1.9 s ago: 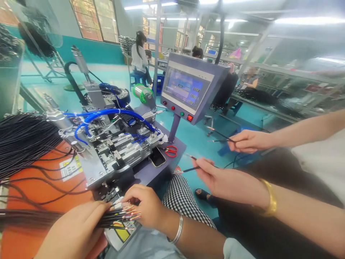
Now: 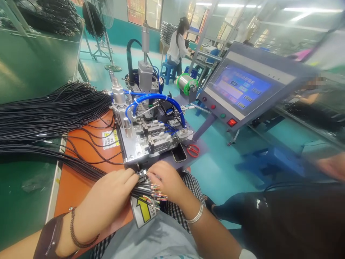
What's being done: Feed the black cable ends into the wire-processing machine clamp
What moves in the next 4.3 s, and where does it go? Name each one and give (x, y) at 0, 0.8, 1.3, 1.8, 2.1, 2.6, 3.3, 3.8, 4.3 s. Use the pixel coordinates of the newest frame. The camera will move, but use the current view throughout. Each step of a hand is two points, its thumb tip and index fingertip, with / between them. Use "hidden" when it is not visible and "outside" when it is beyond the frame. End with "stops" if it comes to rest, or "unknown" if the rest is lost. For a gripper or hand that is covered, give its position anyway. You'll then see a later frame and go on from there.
bundle of black cables: (73, 161) (75, 157) (75, 157) (75, 157) (70, 158) (66, 161) (60, 161) (63, 162) (68, 166)
left hand: (124, 186)/(134, 186) (127, 185)/(140, 177) (124, 187)/(144, 174) (127, 186)/(146, 171) (122, 191)/(141, 178) (123, 194)/(130, 193) (124, 195)/(132, 188) (127, 189)/(144, 173) (120, 199)/(134, 190)
right hand: (147, 175)/(147, 178) (149, 173)/(150, 175) (150, 174)/(151, 174) (148, 170)/(148, 173) (147, 172)/(144, 171) (147, 169)/(149, 173) (149, 171)/(150, 174) (148, 171)/(149, 174) (156, 165)/(155, 166)

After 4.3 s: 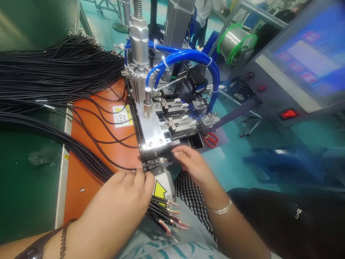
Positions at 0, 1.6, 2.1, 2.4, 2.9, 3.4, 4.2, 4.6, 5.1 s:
single black cable: (102, 153) hidden hidden hidden (106, 142) stops
black cable with stripped ends: hidden (294, 192) (294, 192) (294, 192) (269, 198) (206, 235) (163, 215) stops

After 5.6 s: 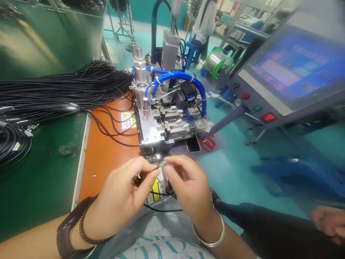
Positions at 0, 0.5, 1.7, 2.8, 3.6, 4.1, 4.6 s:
black cable with stripped ends: (159, 210) (159, 210) (145, 225) (143, 230) stops
left hand: (157, 176)/(154, 176) (155, 178)/(156, 180) (144, 162)/(154, 158) (135, 169)/(156, 158) (144, 163)/(155, 159) (145, 167)/(159, 158) (142, 165)/(155, 160)
right hand: (165, 169)/(162, 165) (169, 172)/(163, 177) (163, 159)/(162, 160) (162, 156)/(163, 159) (161, 158)/(162, 161) (163, 157)/(162, 158) (162, 155)/(161, 156)

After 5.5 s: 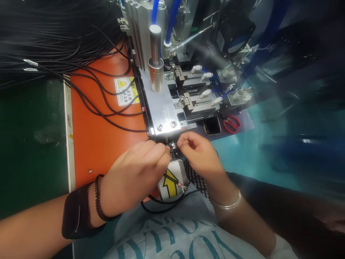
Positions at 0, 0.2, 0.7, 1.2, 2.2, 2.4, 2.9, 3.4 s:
black cable with stripped ends: (159, 212) (158, 213) (158, 213) (155, 212) (156, 212) (155, 212) (160, 213) (165, 216)
left hand: (156, 160)/(164, 156) (157, 159)/(165, 154) (157, 159)/(167, 152) (155, 160)/(167, 152) (158, 159)/(165, 157) (159, 159)/(163, 161) (146, 165)/(153, 167) (149, 170)/(156, 161)

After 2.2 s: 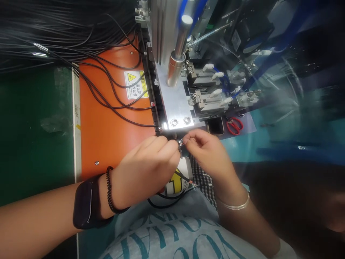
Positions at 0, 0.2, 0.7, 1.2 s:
black cable with stripped ends: (163, 206) (163, 206) (167, 207) (172, 210)
left hand: (167, 155)/(172, 153) (168, 154)/(171, 156) (155, 159)/(161, 162) (158, 165)/(164, 157)

